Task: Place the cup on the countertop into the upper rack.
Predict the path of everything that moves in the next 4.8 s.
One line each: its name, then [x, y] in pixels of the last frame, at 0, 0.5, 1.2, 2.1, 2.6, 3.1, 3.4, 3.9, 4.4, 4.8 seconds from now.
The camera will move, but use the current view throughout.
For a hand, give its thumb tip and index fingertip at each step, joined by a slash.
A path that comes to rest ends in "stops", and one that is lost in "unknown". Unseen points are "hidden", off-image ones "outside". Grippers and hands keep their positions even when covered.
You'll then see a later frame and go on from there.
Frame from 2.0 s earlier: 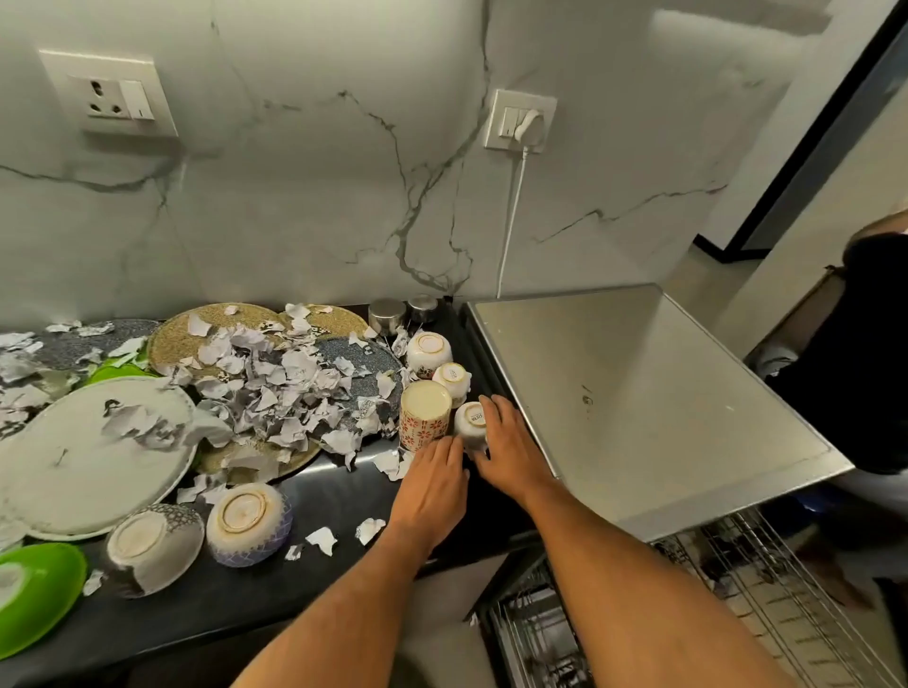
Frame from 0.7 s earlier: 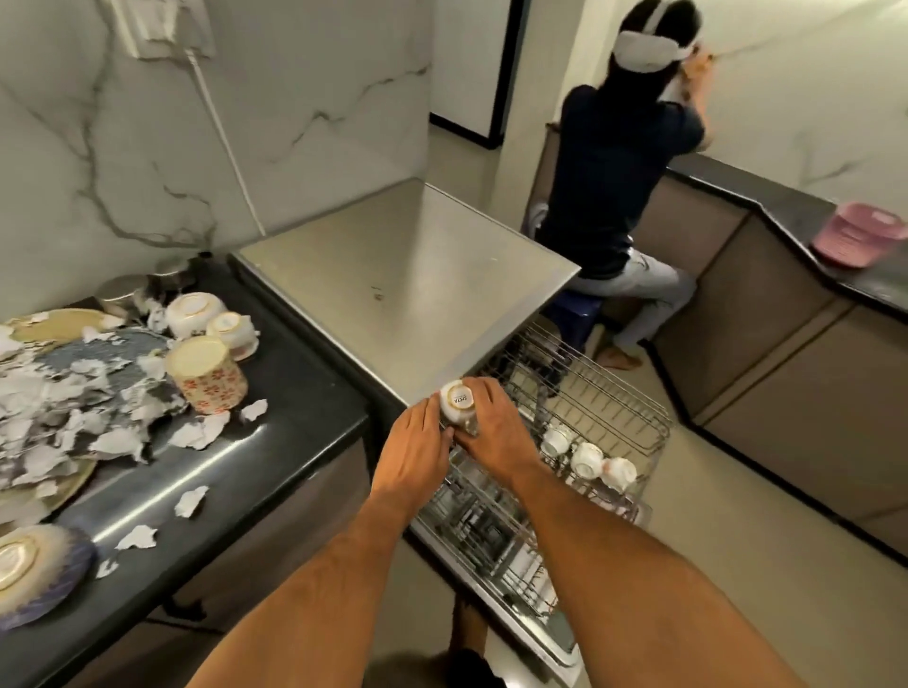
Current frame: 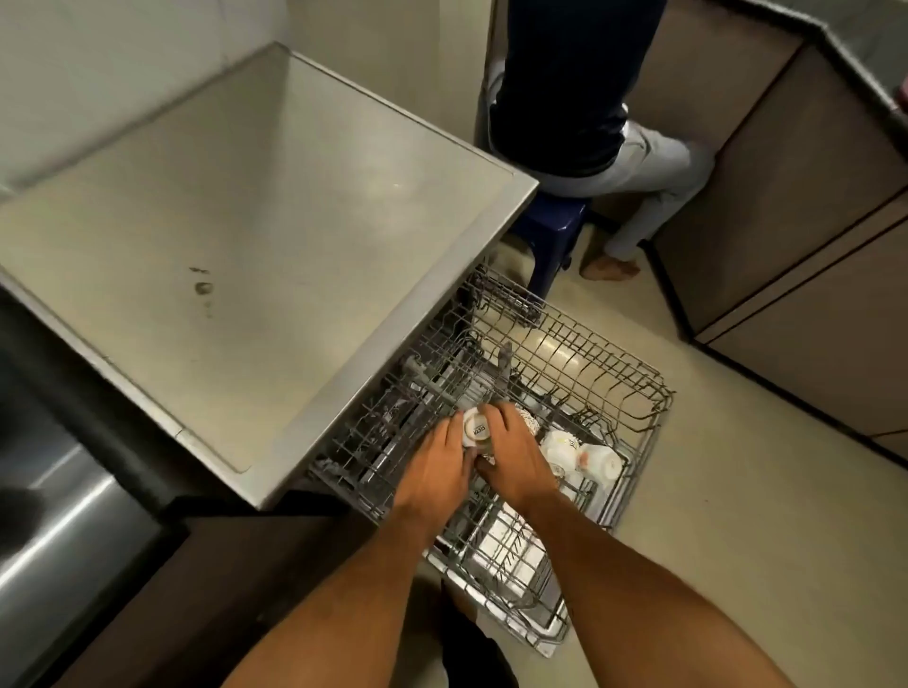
small white cup with gold ring: [477, 428] [483, 390] stops
left hand: [472, 447]/[461, 406] [484, 404]/[471, 370] [482, 407]/[467, 372] [478, 421]/[457, 387] [403, 462]/[383, 412] [12, 620]/outside outside outside outside outside
right hand: [474, 465]/[480, 402] [488, 416]/[493, 363] [480, 426]/[483, 372] [497, 442]/[497, 393] [437, 453]/[431, 398] [97, 556]/[85, 497] outside outside outside outside

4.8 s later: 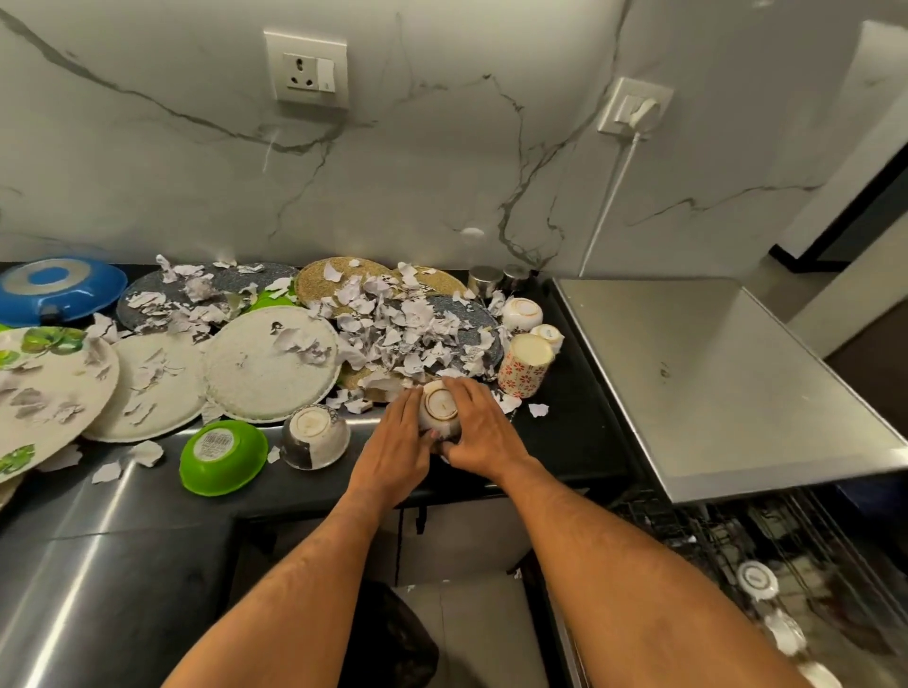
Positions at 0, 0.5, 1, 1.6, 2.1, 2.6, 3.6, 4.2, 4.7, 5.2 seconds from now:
blue and white patterned bowl: [440, 409] [620, 463] [807, 561] outside outside outside outside stops
left hand: [433, 426]/[417, 384] [617, 480]/[605, 433] [805, 579]/[800, 529] [907, 676]/outside outside/[893, 679] outside [839, 613]/[847, 581] [629, 473]/[620, 435] [411, 435]/[394, 398] [307, 466]/[286, 436]
right hand: [435, 440]/[447, 379] [608, 497]/[636, 438] [795, 591]/[839, 549] outside outside outside [854, 653]/[888, 638] [669, 492]/[691, 475] [462, 434]/[471, 400] [322, 465]/[328, 400]

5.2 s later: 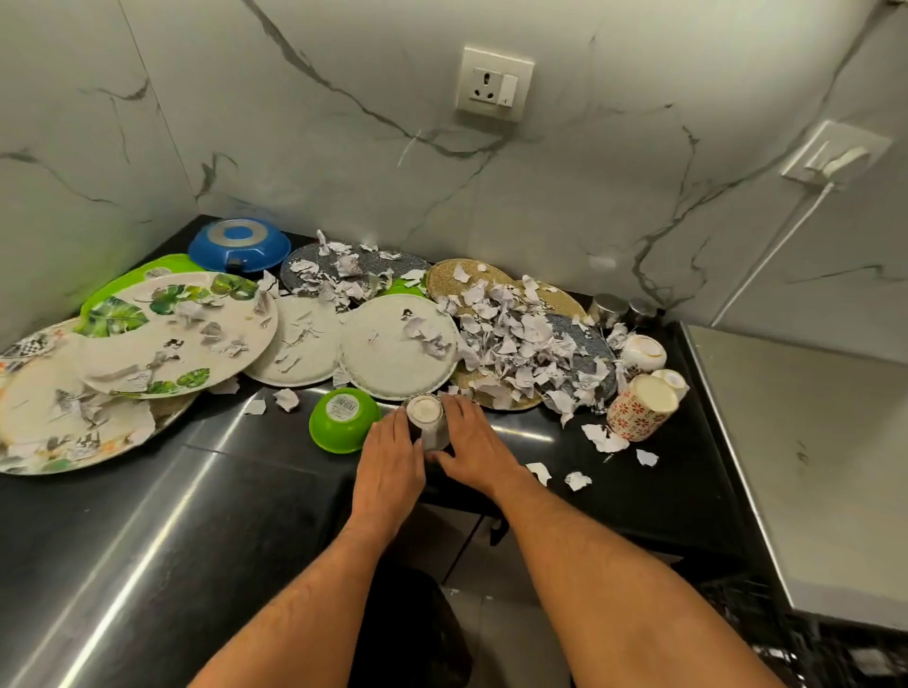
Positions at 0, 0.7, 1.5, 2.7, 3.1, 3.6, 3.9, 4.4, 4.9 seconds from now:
black and white patterned bowl: [427, 420] [461, 415] [785, 577] outside outside outside outside stops
left hand: [417, 450]/[404, 417] [452, 432]/[436, 401] [792, 597]/[775, 541] outside outside outside outside [810, 623]/[809, 579] [527, 468]/[520, 429]
right hand: [430, 453]/[447, 394] [458, 443]/[472, 389] [783, 614]/[836, 571] outside outside outside outside [862, 654]/[889, 638] [570, 480]/[590, 447]

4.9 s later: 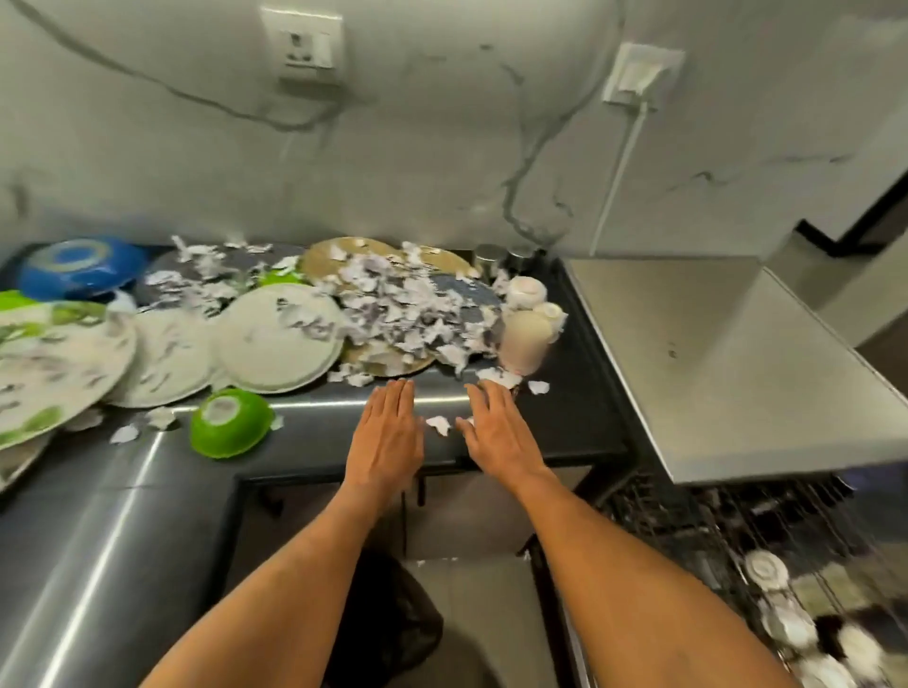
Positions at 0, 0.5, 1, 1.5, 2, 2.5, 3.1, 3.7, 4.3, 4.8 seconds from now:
small green bowl: [230, 423] [230, 423] [213, 419] [275, 405] [516, 421] [723, 550] [825, 591] [803, 578] [812, 575] [811, 581]
left hand: [415, 422]/[403, 387] [230, 450]/[195, 424] [198, 441]/[178, 421] [254, 417]/[237, 396] [505, 420]/[493, 394] [732, 549]/[716, 517] [837, 589]/[832, 560] [809, 569]/[816, 552] [803, 555]/[799, 536] [779, 568]/[775, 536]
right hand: [459, 423]/[473, 388] [276, 437]/[284, 384] [222, 447]/[222, 386] [286, 441]/[281, 377] [512, 460]/[535, 396] [724, 588]/[764, 540] [828, 610]/[869, 582] [799, 597]/[837, 567] [814, 596]/[845, 570] [805, 599]/[834, 568]

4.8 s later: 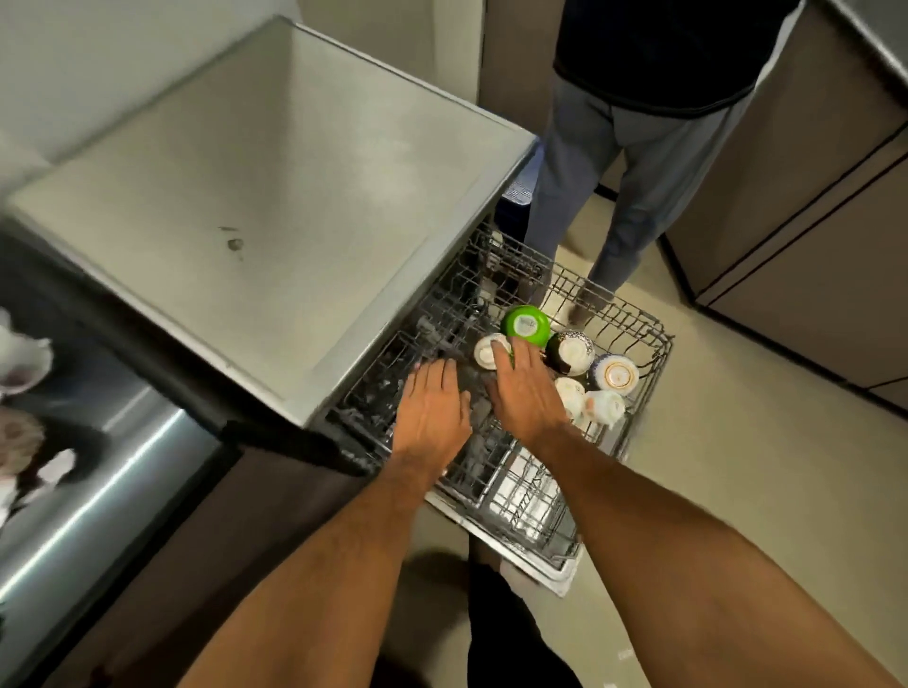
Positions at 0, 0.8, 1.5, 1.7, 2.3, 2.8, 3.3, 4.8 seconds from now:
red floral mug: outside outside outside outside [96, 428] [401, 377] [493, 372] [406, 379]
left hand: [461, 395]/[448, 362] [14, 562]/outside outside outside [24, 509]/outside [361, 429]/[351, 378] [475, 391]/[470, 362] [399, 369]/[394, 372]
right hand: [499, 392]/[501, 347] [83, 512]/[74, 439] outside outside [56, 515]/[36, 409] [365, 441]/[404, 351] [478, 394]/[511, 333] [402, 383]/[404, 340]

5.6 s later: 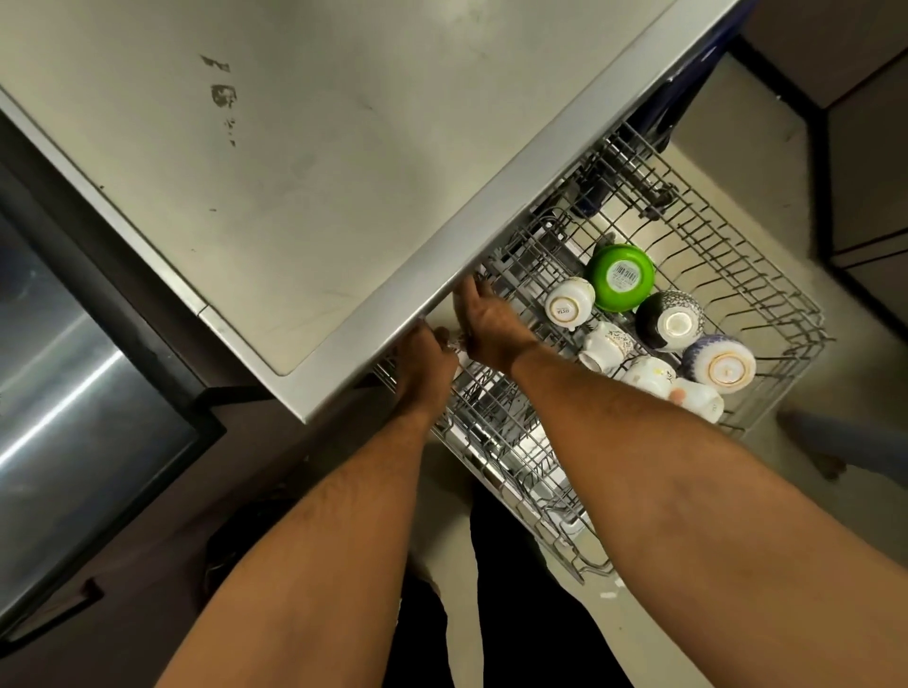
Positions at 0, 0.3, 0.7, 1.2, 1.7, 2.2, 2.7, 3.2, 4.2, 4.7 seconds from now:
red floral mug: [445, 323] [452, 316] [455, 308] [468, 308] stops
small white cup with gold ring: outside outside outside outside outside outside outside outside [479, 261] [588, 253]
left hand: [446, 340]/[436, 322] [453, 327]/[440, 308] [456, 324]/[443, 308] [452, 329]/[440, 302] [439, 420]/[441, 368] [11, 479]/outside outside outside [421, 350]/[421, 278] [569, 281]/[587, 224]
right hand: [463, 338]/[456, 280] [468, 336]/[461, 276] [478, 343]/[463, 276] [497, 358]/[494, 274] [490, 421]/[484, 326] [184, 448]/[136, 329] outside outside [467, 365]/[484, 272] [600, 293]/[621, 219]

